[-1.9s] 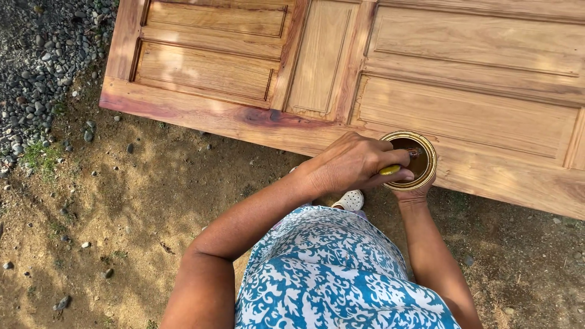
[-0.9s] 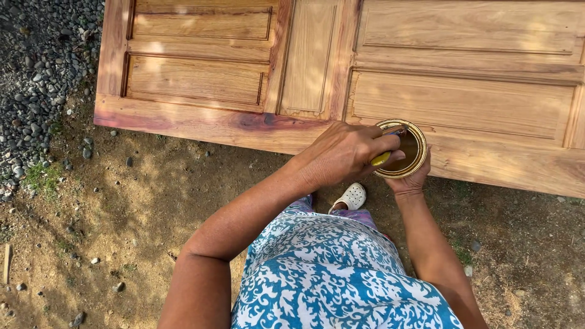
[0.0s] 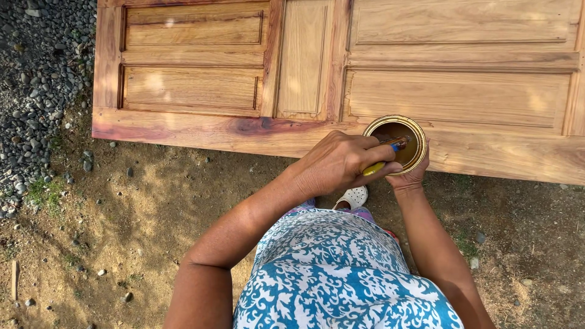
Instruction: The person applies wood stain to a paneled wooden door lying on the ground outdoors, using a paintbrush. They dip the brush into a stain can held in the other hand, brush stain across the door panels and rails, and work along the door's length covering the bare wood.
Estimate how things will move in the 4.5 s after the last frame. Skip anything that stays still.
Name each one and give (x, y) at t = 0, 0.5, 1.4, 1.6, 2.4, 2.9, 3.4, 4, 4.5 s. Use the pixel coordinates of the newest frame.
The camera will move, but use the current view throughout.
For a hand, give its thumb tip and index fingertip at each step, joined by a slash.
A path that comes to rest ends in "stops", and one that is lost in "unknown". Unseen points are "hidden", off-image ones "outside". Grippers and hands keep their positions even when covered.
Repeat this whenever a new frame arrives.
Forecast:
paintbrush with blue and yellow handle: (391, 150) (399, 151) (392, 148) (388, 147) (370, 132) (380, 133) (375, 137) (373, 143) (370, 139)
green and yellow can of wood stain: (396, 146) (400, 149) (397, 149) (398, 150) (391, 148) (387, 141) (386, 142) (383, 143) (385, 138)
left hand: (396, 172)/(381, 163) (406, 169)/(395, 159) (407, 159)/(399, 150) (403, 149)/(396, 145) (389, 133)/(380, 131) (387, 153)/(381, 143) (377, 162)/(372, 152) (364, 183)/(377, 163) (370, 172)/(379, 162)

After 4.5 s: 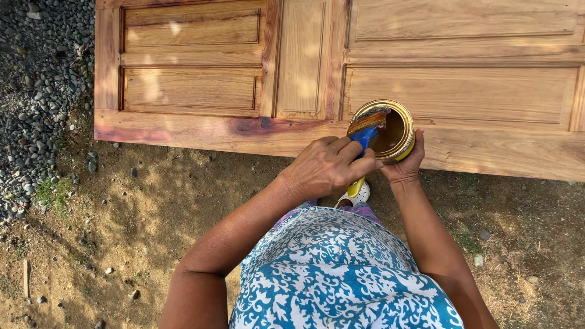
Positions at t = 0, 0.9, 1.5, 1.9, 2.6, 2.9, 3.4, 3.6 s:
paintbrush with blue and yellow handle: (364, 138) (373, 156) (339, 144) (304, 88) (319, 21) (325, 2) (305, 91) (311, 11)
green and yellow can of wood stain: (383, 133) (379, 142) (382, 153) (381, 145) (382, 200) (375, 196) (383, 207) (378, 194)
left hand: (364, 171)/(373, 161) (375, 168)/(370, 159) (328, 138)/(329, 139) (282, 80)/(285, 81) (326, 15)/(323, 11) (328, 4)/(327, 2) (308, 91)/(308, 93) (315, 7)/(314, 5)
right hand: (425, 128)/(393, 116) (418, 130)/(387, 123) (410, 137)/(387, 129) (394, 128)/(377, 115) (384, 173)/(361, 168) (378, 166)/(354, 162) (384, 175)/(361, 173) (379, 167)/(355, 161)

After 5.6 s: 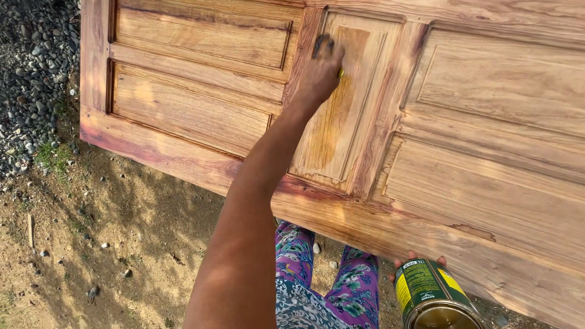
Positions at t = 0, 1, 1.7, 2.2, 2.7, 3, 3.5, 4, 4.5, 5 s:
paintbrush with blue and yellow handle: (328, 53) (305, 160) (284, 174) (283, 166) (300, 152) (294, 158) (281, 163) (282, 170) (306, 181) (325, 182)
green and yellow can of wood stain: (435, 300) (454, 305) (461, 320) (455, 328) outside outside outside outside outside outside
left hand: (336, 63)/(342, 45) (303, 173)/(310, 168) (291, 168)/(292, 163) (286, 153)/(287, 149) (303, 153)/(304, 150) (308, 151)/(308, 151) (285, 150)/(282, 145) (279, 155)/(277, 152) (306, 162)/(299, 163) (338, 172)/(331, 176)
right hand: (430, 308)/(397, 304) (450, 262)/(419, 265) (460, 301)/(453, 271) (453, 289)/(448, 274) (452, 312)/(446, 283) (446, 308)/(442, 285) (456, 308)/(450, 284) (454, 284)/(439, 273) (466, 317)/(431, 274) (442, 316)/(426, 278)

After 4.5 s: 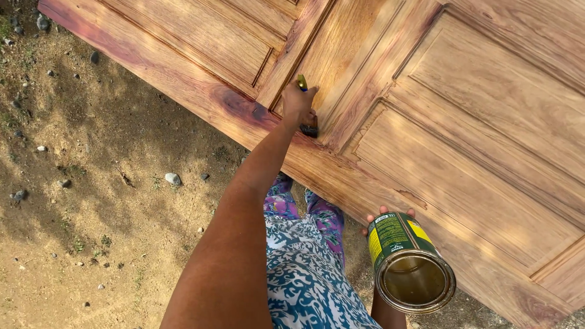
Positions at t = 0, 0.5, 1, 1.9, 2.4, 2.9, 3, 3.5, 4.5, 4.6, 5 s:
paintbrush with blue and yellow handle: (306, 109) (327, 114) (315, 102) (316, 110) (312, 91) (260, 117) (268, 126) (266, 127) (303, 149) (288, 135) (273, 129)
green and yellow can of wood stain: (409, 260) (402, 260) (396, 262) (393, 264) (395, 268) (393, 266) (395, 259) (399, 252) (385, 239) (389, 240) (390, 245)
left hand: (314, 87)/(304, 87) (345, 105)/(335, 110) (332, 88)/(323, 94) (330, 90)/(321, 97) (326, 80)/(316, 90) (273, 122)/(264, 122) (276, 130)/(272, 131) (276, 131)/(274, 132) (297, 149)/(302, 152) (286, 132)/(290, 137) (279, 133)/(280, 133)
right hand: (433, 247)/(413, 210) (414, 244)/(408, 212) (405, 239)/(404, 213) (421, 254)/(400, 215) (425, 256)/(403, 218) (421, 255)/(395, 215) (418, 245)/(394, 208) (405, 217)/(388, 199) (407, 217)/(373, 189) (412, 218)/(377, 189) (418, 227)/(382, 194)

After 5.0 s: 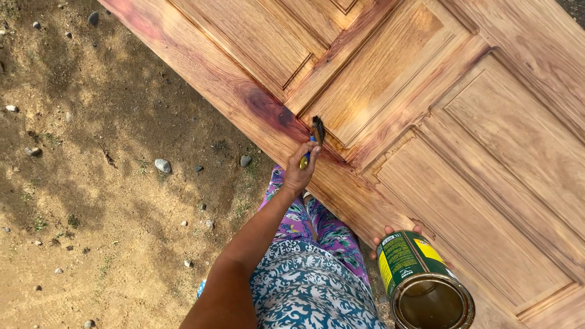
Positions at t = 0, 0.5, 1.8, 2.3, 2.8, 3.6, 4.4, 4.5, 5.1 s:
paintbrush with blue and yellow handle: (313, 143) (351, 56) (360, 98) (429, 18) (441, 16) (428, 29) (451, 27) (438, 15) outside
green and yellow can of wood stain: (421, 279) (415, 286) hidden hidden (378, 245) (377, 243) (382, 245) stops
left hand: (318, 149)/(318, 148) (359, 58)/(358, 60) (363, 107)/(371, 102) (438, 38)/(442, 32) (460, 23)/(462, 20) (443, 39)/(447, 34) (438, 39)/(431, 37) (428, 34)/(420, 29) (423, 20)/(424, 9)
right hand: (450, 265)/(418, 227) (423, 262)/(418, 238) unknown

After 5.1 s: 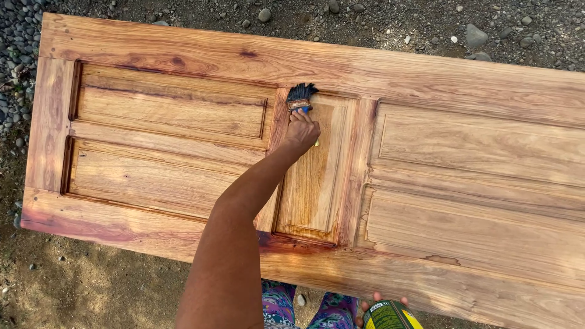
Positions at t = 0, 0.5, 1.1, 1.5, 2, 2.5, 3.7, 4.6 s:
paintbrush with blue and yellow handle: (303, 110) (297, 119) (300, 87) (305, 90) (315, 93) (275, 140) (326, 84) (339, 78)
green and yellow can of wood stain: (391, 317) (390, 320) (392, 318) (394, 322) (392, 325) (389, 309) (379, 318) (388, 304)
left hand: (311, 127)/(307, 120) (314, 125)/(312, 116) (306, 93)/(306, 89) (312, 91)/(309, 87) (321, 90)/(319, 85) (269, 134)/(267, 136) (329, 85)/(326, 82) (339, 72)/(337, 71)
right hand: (406, 320)/(404, 300) (407, 319)/(405, 300) (407, 318)/(404, 299) (410, 322)/(405, 304) (407, 322)/(402, 306) (402, 296)/(398, 284) (388, 293)/(362, 290) (401, 287)/(386, 279)

